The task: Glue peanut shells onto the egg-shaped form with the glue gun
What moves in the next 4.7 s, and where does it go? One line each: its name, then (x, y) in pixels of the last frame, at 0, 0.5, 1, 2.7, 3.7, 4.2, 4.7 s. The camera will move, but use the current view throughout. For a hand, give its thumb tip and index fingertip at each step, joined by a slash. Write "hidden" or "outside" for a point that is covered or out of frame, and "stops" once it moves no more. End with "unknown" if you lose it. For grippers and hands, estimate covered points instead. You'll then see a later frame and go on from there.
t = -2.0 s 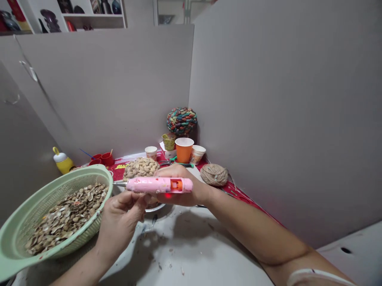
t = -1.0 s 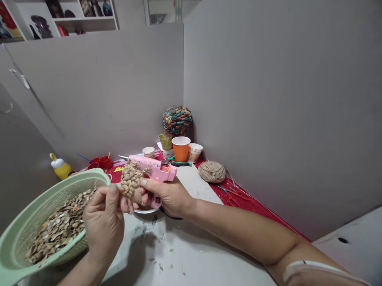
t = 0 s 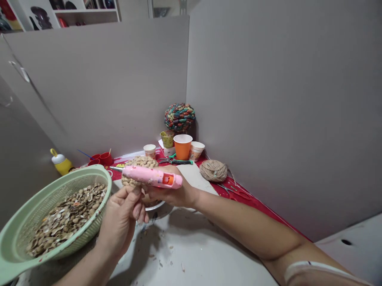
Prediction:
pink hot glue gun: (152, 177) (158, 170) (154, 188) hidden (167, 146) (168, 147) (181, 134)
left hand: (141, 185)/(137, 201) (147, 209)/(142, 224) (127, 191)/(132, 208) (141, 193)/(130, 174) (125, 176)/(121, 166) (113, 179)/(103, 163) unknown
right hand: (142, 192)/(154, 192) (141, 183)/(153, 188) (134, 206)/(143, 201) unknown

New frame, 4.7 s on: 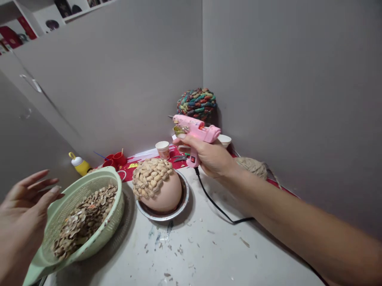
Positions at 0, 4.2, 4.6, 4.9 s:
pink hot glue gun: (195, 130) (182, 164) (179, 168) (171, 180)
peanut shell piece: hidden (74, 212) (75, 207) (112, 215)
right hand: (177, 135)/(177, 136) (161, 173)/(162, 151) (158, 180)/(151, 156) (152, 196)/(136, 179)

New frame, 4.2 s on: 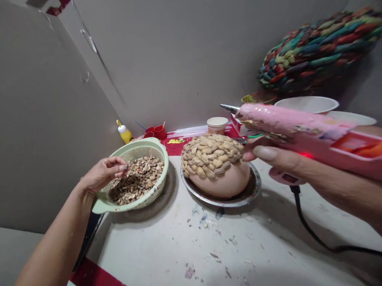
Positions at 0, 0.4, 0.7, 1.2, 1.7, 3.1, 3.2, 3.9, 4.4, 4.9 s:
pink hot glue gun: (310, 137) (315, 141) (307, 159) (326, 141) (276, 160) (274, 163) (281, 159) (277, 152) (285, 152) (278, 165)
peanut shell piece: (127, 169) (131, 165) (176, 182) (219, 168) (232, 179) (232, 184) (233, 183) (246, 190) (249, 187) (251, 192)
left hand: (127, 168)/(125, 167) (130, 165)/(128, 161) (175, 184)/(169, 175) (218, 165)/(209, 159) (231, 177)/(224, 168) (229, 185)/(211, 168) (230, 185)/(212, 168) (241, 195)/(206, 174) (240, 186)/(211, 167) (240, 185)/(216, 167)
right hand: (251, 146)/(252, 117) (251, 156)/(240, 120) (258, 175)/(223, 147) (286, 166)/(270, 163) (257, 186)/(292, 192) (257, 192)/(281, 196) (256, 191)/(282, 195) (261, 190)/(262, 188) (264, 193)/(255, 181) (266, 194)/(311, 201)

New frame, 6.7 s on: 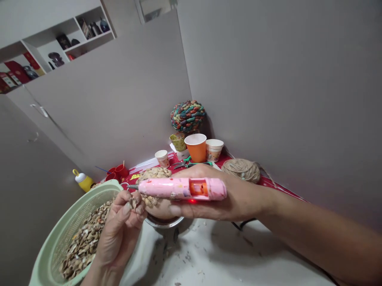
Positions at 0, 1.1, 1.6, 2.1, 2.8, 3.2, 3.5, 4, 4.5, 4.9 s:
pink hot glue gun: (180, 189) (174, 205) (174, 207) (174, 207) (174, 206) (175, 205) stops
peanut shell piece: (134, 203) (131, 200) (131, 199) (132, 199) (132, 200) (132, 198) (131, 198) (130, 197) stops
left hand: (129, 204)/(129, 199) (128, 202)/(124, 188) (130, 200)/(124, 186) (132, 200)/(122, 186) (132, 201)/(122, 186) (131, 201)/(121, 186) (130, 200)/(118, 187) (129, 200)/(117, 186) stops
right hand: (171, 209)/(186, 210) (164, 223)/(179, 220) (164, 221)/(180, 219) (165, 220)/(179, 219) (166, 220)/(181, 216) (167, 217)/(181, 216) (166, 218)/(182, 215) (165, 217)/(181, 214) (161, 215)/(181, 217) (162, 215)/(181, 218)

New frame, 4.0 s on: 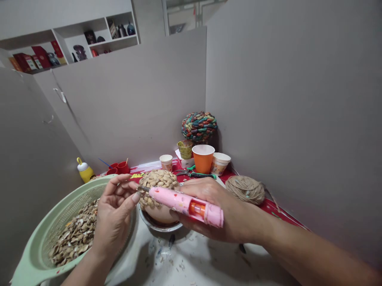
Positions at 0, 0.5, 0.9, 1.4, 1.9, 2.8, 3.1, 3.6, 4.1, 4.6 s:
left hand: (138, 193)/(128, 177) (136, 192)/(126, 177) (135, 190)/(125, 176) (135, 191)/(124, 176) (136, 191)/(123, 176) stops

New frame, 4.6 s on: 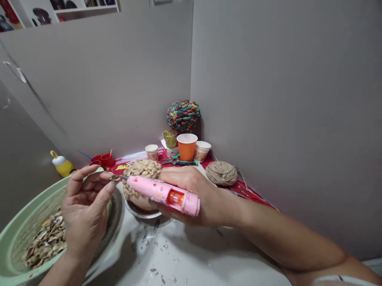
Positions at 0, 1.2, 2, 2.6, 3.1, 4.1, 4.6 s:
pink hot glue gun: (161, 194) (162, 197) (163, 197) (163, 200) (163, 196) (165, 153) (164, 156)
peanut shell piece: (115, 180) (120, 182) (115, 181) (116, 180) (112, 180) (134, 188) (137, 188)
left hand: (113, 181)/(96, 168) (118, 185)/(101, 171) (113, 184)/(95, 170) (114, 184)/(97, 170) (107, 184)/(90, 171) (133, 191)/(123, 179) (138, 191)/(129, 180)
right hand: (154, 206)/(166, 203) (155, 207)/(167, 203) (159, 206)/(168, 205) (161, 209)/(170, 205) (159, 201)/(173, 201) (155, 164)/(155, 162) (156, 166)/(160, 166)

